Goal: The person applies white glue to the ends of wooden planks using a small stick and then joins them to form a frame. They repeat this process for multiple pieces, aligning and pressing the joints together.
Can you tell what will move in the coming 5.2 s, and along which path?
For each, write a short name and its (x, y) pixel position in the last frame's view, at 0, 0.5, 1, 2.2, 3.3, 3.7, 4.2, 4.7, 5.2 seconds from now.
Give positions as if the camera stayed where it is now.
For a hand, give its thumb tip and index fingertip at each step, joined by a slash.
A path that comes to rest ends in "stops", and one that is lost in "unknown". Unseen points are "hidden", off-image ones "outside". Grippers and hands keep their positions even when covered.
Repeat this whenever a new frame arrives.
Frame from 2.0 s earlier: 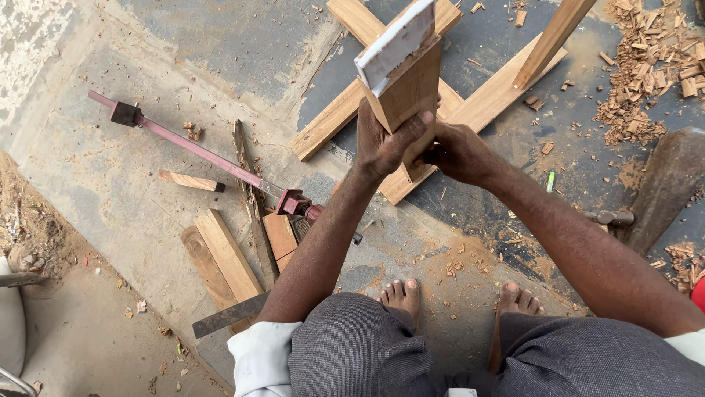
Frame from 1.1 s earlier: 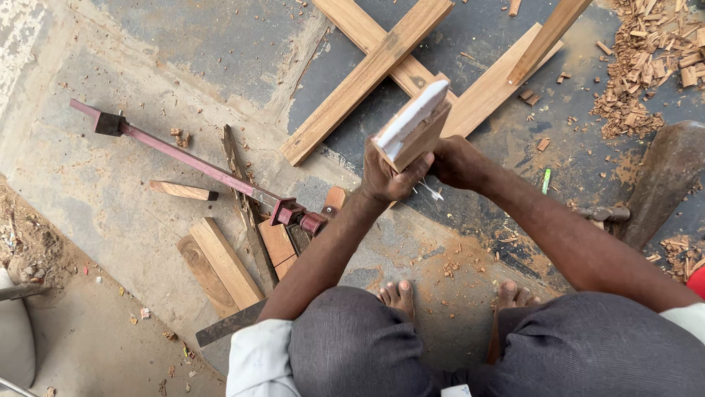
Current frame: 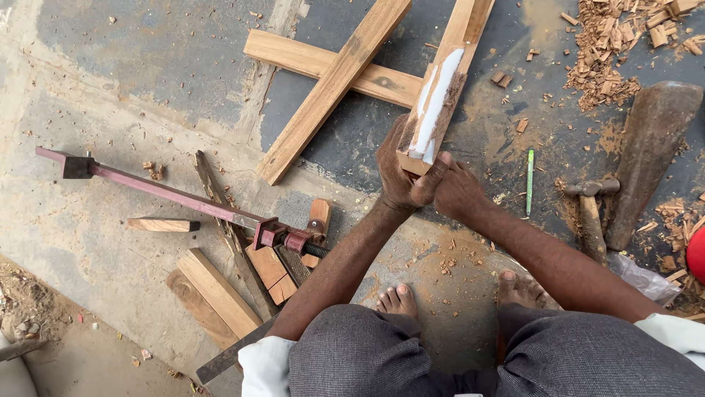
short wooden plank with glued tenon: (427, 127) (420, 127) (408, 140) (435, 137) stops
long wooden beam with mortises: (336, 84) (336, 84) (336, 84) (336, 84) outside outside outside outside outside
small thin glue stick: hidden (470, 192) (519, 266) stops
left hand: (449, 155)/(429, 117) (446, 156)/(431, 140) (428, 160)/(420, 154) (366, 149)/(338, 90) (206, 69)/(255, 84) (342, 39)/(414, 38) (395, 178)/(384, 91) (475, 174)/(416, 48) (474, 220)/(415, 136)
right hand: (426, 183)/(415, 163) (486, 212)/(474, 194) outside (575, 272)/(584, 277) outside unknown

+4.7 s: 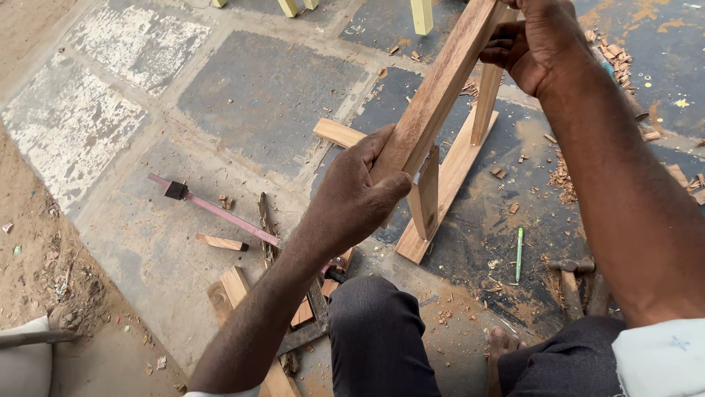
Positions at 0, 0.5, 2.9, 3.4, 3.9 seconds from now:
short wooden plank with glued tenon: (424, 198) (424, 198) (451, 177) (455, 175) (518, 173)
long wooden beam with mortises: (435, 99) (442, 89) hidden hidden (533, 63)
left hand: (407, 182)/(390, 131) (417, 218)/(397, 179) (473, 192)/(456, 134) (466, 201)/(453, 134) (509, 212)/(492, 163)

